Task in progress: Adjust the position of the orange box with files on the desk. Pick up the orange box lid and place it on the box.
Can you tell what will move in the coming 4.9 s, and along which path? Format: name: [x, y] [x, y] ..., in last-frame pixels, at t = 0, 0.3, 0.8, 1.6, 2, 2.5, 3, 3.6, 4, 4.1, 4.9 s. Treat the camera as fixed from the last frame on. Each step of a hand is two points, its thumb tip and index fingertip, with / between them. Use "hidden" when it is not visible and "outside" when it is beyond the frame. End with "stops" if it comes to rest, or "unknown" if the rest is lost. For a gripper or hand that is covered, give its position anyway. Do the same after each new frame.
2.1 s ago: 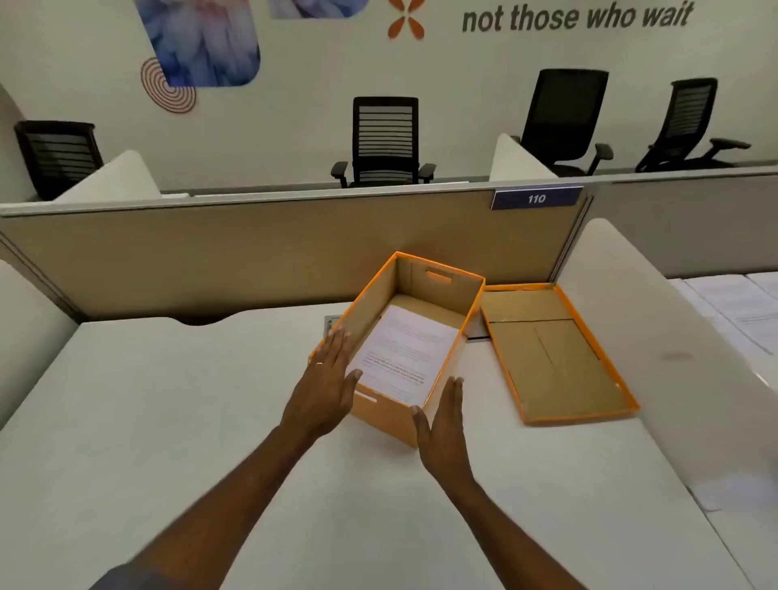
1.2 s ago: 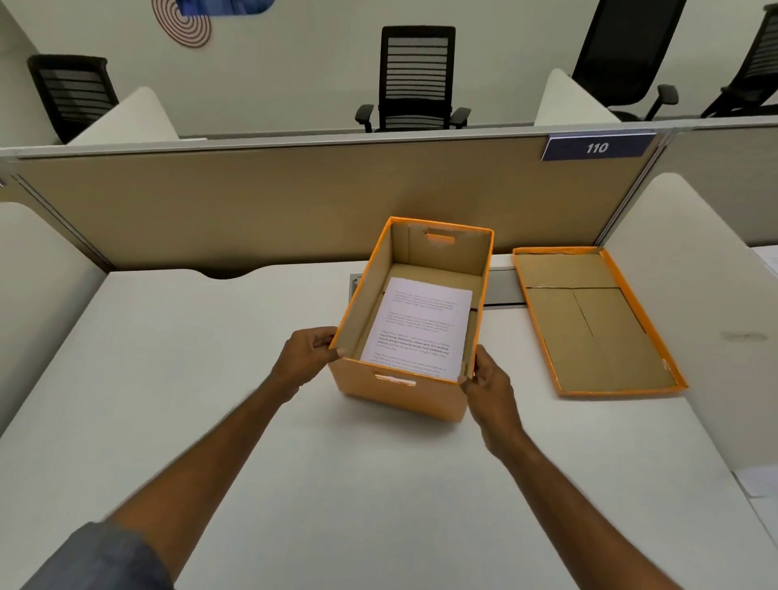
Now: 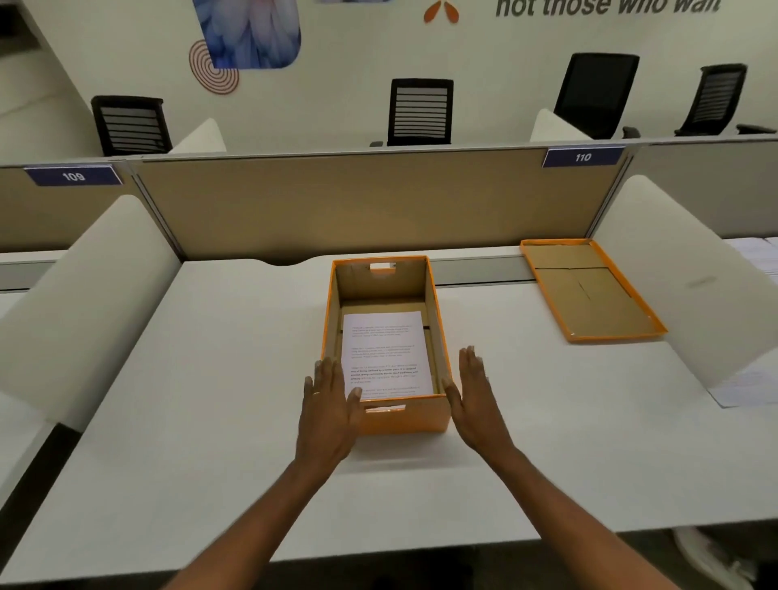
orange box lid: [590, 290] [590, 290] [590, 290] [590, 290] [590, 290] [585, 296] [589, 300] [585, 273] [526, 266] [511, 266] [456, 239]
left hand: [361, 390]/[342, 360] [449, 387]/[435, 348] [578, 347]/[562, 314] [621, 344]/[599, 326] [604, 349]/[583, 332] [585, 341]/[550, 320] [582, 348]/[551, 321] [558, 340]/[533, 305] [516, 332]/[559, 312] [509, 322]/[548, 305] [435, 266]/[385, 252]
right hand: [450, 383]/[467, 351] [506, 382]/[529, 352] [623, 350]/[641, 327] [647, 339]/[654, 321] [649, 340]/[657, 324] [646, 346]/[643, 332] [663, 347]/[645, 334] [676, 316]/[668, 300] [630, 311]/[615, 297] [619, 310]/[604, 295] [484, 301]/[468, 304]

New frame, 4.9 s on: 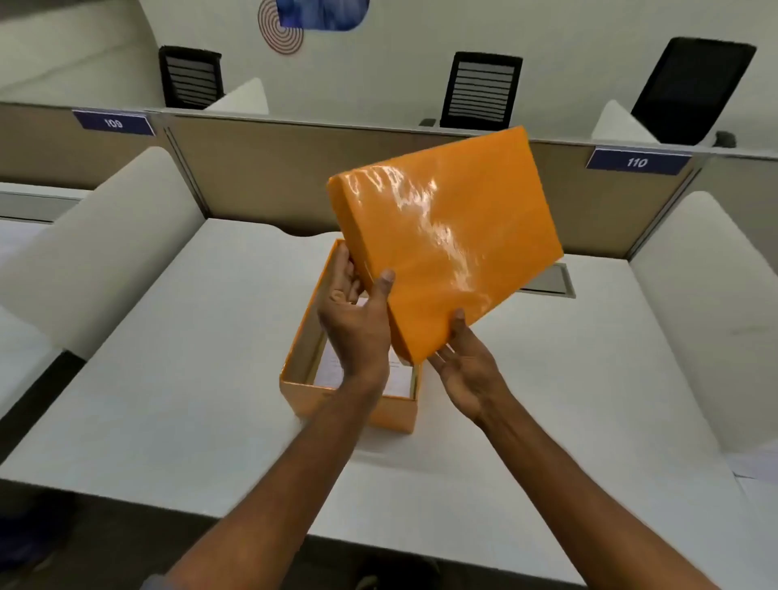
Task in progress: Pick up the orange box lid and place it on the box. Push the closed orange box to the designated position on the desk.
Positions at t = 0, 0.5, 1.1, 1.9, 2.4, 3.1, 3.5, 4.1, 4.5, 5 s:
orange cardboard box with papers: [331, 353] [331, 353] [331, 353] [331, 353] [331, 353] [331, 353] [331, 353] [331, 353] [370, 370] [353, 356]
orange box lid: [445, 237] [389, 296] [347, 299] [330, 293] [352, 312] [359, 312] [336, 273] [325, 298] [340, 320] [324, 316]
left hand: [391, 266]/[344, 243] [361, 365]/[288, 353] [314, 375]/[288, 349] [291, 355]/[287, 335] [320, 248]/[317, 249] [330, 239]/[317, 241] [305, 330]/[296, 307] [295, 368]/[290, 336] [294, 378]/[289, 349] [274, 382]/[272, 348]
right hand: [456, 311]/[446, 310] [421, 329]/[423, 316] [403, 330]/[422, 314] [412, 352]/[429, 346] [418, 245]/[429, 254] [415, 248]/[435, 252] [386, 342]/[428, 326] [394, 389]/[415, 373] [401, 396]/[408, 389] [389, 377]/[400, 363]

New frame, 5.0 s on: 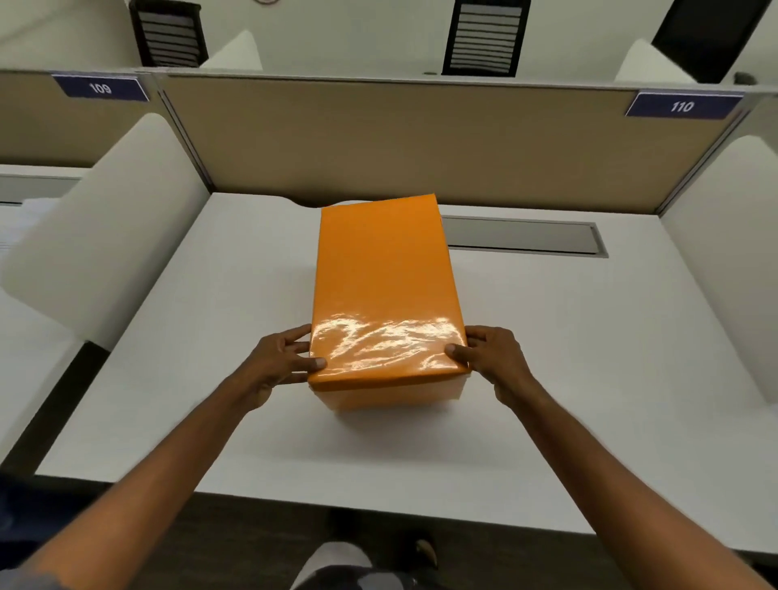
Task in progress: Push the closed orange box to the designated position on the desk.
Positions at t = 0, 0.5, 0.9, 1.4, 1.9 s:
orange cardboard box with papers: [387, 328] [295, 270] [236, 244] [222, 239] [222, 233]
orange box lid: [385, 290] [269, 215] [200, 184] [183, 181] [185, 180]
left hand: [325, 361]/[315, 326] [198, 269]/[199, 247] [134, 230]/[137, 219] [153, 224]/[152, 212] [160, 227]/[156, 215]
right hand: [446, 350]/[453, 334] [318, 265]/[329, 254] [238, 221]/[252, 217] [215, 224]/[237, 215] [193, 247]/[208, 222]

